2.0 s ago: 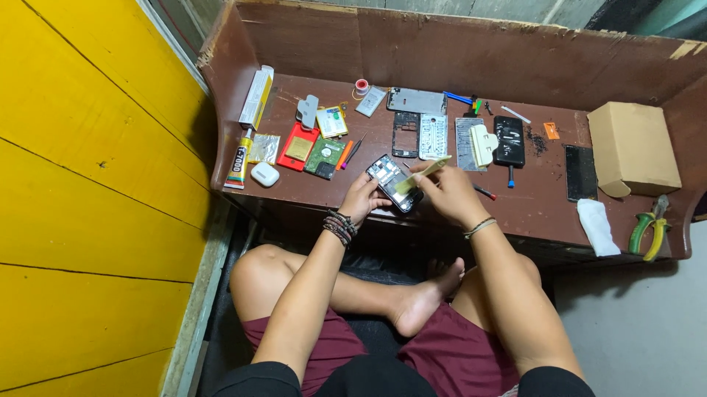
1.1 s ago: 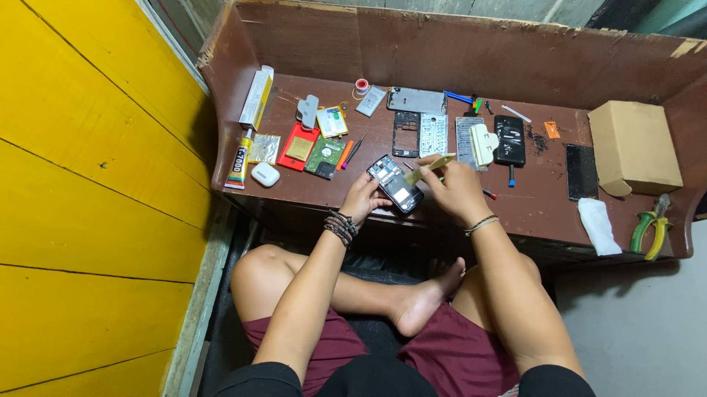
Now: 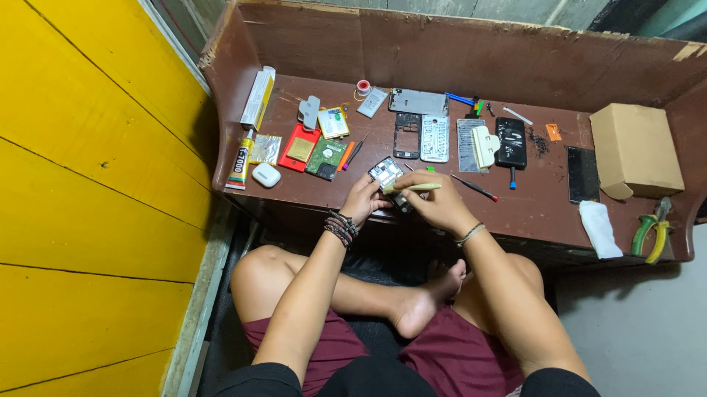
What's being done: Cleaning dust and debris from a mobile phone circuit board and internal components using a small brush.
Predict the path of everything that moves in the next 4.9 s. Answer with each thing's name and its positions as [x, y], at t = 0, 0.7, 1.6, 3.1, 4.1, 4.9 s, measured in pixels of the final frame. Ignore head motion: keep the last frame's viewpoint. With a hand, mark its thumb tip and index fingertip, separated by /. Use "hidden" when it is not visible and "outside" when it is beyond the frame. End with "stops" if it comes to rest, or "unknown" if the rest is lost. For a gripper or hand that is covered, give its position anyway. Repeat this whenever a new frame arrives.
opened phone with exposed circuit board: [392, 182] [395, 186] [397, 190] [398, 202] [399, 198] [396, 197]
small cream-handled brush: [414, 187] [422, 177] [424, 171] [436, 163] [472, 162] [464, 157]
right hand: [407, 192]/[398, 189] [419, 183]/[409, 180] [422, 175]/[414, 168] [425, 165]/[422, 158] [464, 168]/[464, 160] [466, 171]/[468, 161]

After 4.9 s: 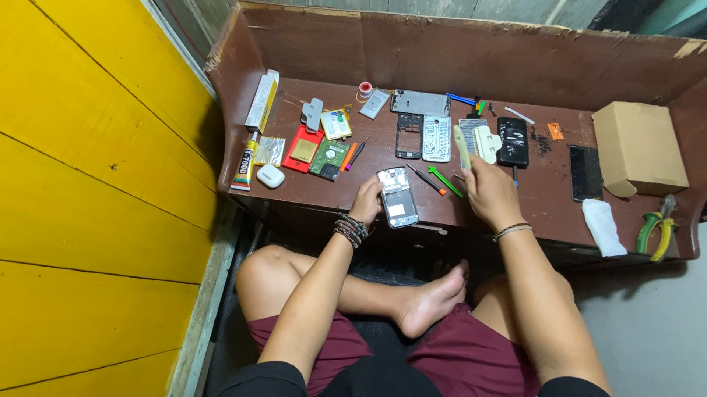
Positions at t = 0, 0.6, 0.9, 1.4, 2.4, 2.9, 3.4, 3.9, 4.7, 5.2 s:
opened phone with exposed circuit board: [398, 197] [391, 194] [391, 194] [400, 192] [415, 190] [417, 182] [414, 177] [414, 176] [416, 163] [414, 163]
small cream-handled brush: [464, 157] [463, 175] [461, 175] [457, 181] [482, 189] stops
left hand: [380, 183]/[388, 175] [390, 186]/[388, 178] [391, 187]/[390, 180] [399, 182]/[398, 174] [408, 177]/[410, 173] [413, 179]/[413, 180] [409, 176]/[411, 180] [410, 175]/[413, 176] [420, 186]/[415, 188] [420, 186]/[415, 187]
right hand: [467, 171]/[468, 161] [467, 186]/[466, 176] [469, 188]/[467, 177] [468, 189]/[465, 181] [422, 172]/[419, 182] [423, 164]/[423, 181] [443, 173]/[434, 174] [436, 186]/[433, 185] [429, 185]/[431, 172] [427, 187]/[428, 172]

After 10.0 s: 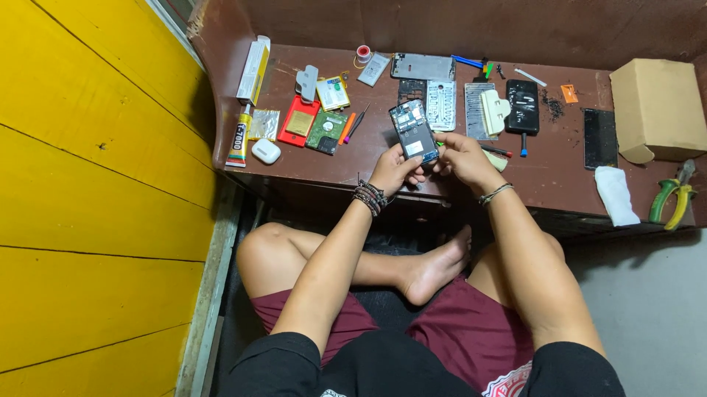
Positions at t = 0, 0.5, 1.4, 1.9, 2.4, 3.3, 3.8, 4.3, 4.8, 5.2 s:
opened phone with exposed circuit board: [414, 133] [414, 133] [414, 140] [418, 147] [417, 162] stops
green plastic pry tool: [440, 144] [440, 144] [440, 144] [440, 144] [440, 144] [440, 144] [440, 144] [440, 144] [460, 156] [452, 155]
right hand: [442, 155]/[430, 137] [442, 154]/[433, 138] [436, 148]/[432, 144] [433, 144]/[430, 147] [428, 147]/[426, 152] [460, 152]/[463, 147] [471, 165]/[472, 155] [475, 168]/[479, 161] [480, 166]/[485, 166] [471, 164]/[475, 165]

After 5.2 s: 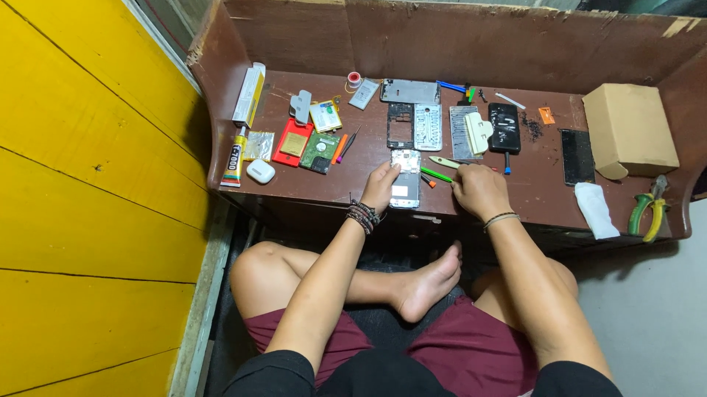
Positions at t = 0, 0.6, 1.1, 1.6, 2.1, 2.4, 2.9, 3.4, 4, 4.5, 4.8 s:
opened phone with exposed circuit board: [405, 179] [405, 180] [403, 181] [383, 165] [360, 154] [360, 148] [361, 149] [369, 157] [392, 166] stops
black plastic phone midframe: [400, 126] [400, 126] [400, 126] [400, 126] [400, 126] [397, 125] [399, 129] [414, 112] [436, 129] [423, 137] [422, 136]
left hand: [396, 166]/[405, 166] [395, 165]/[403, 166] [389, 163]/[398, 163] [377, 155]/[383, 152] [373, 153]/[370, 145] [374, 156]/[372, 144] [376, 159]/[375, 149] [390, 164]/[377, 151] [399, 169]/[382, 162] [406, 172]/[383, 172] [408, 173]/[384, 173]
right hand: [459, 182]/[462, 184] [477, 186]/[480, 186] [457, 177]/[460, 175] [415, 157]/[416, 154] [402, 152]/[401, 145] [399, 156]/[399, 147] [398, 159]/[402, 151] [429, 126]/[426, 126] [449, 146]/[448, 144] [436, 152]/[436, 151] [436, 151]/[437, 149]

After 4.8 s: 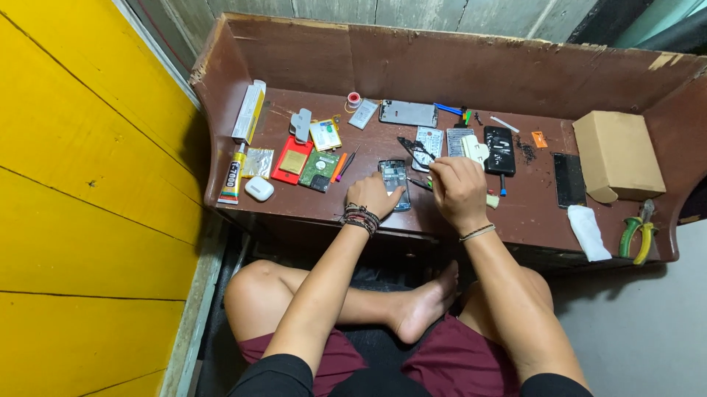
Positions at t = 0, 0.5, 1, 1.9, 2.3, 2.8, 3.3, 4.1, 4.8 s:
black plastic phone midframe: [418, 153] [421, 151] [411, 142] [419, 181] [391, 184] stops
green plastic pry tool: [430, 185] [430, 185] [430, 185] [430, 185] [430, 185] [430, 185] [444, 179] [442, 175] [382, 160]
left hand: [401, 188]/[377, 188] [393, 167]/[383, 175] [396, 152]/[390, 135] [407, 164]/[407, 167] [383, 166]/[389, 171] [381, 169]/[387, 173] stops
right hand: [430, 167]/[430, 166] [434, 169]/[432, 168] [428, 169]/[431, 159] [431, 166]/[427, 159] [428, 187]/[433, 189] [436, 202]/[437, 197] [454, 193]/[458, 191] [449, 196]/[448, 189] [413, 186]/[400, 172]

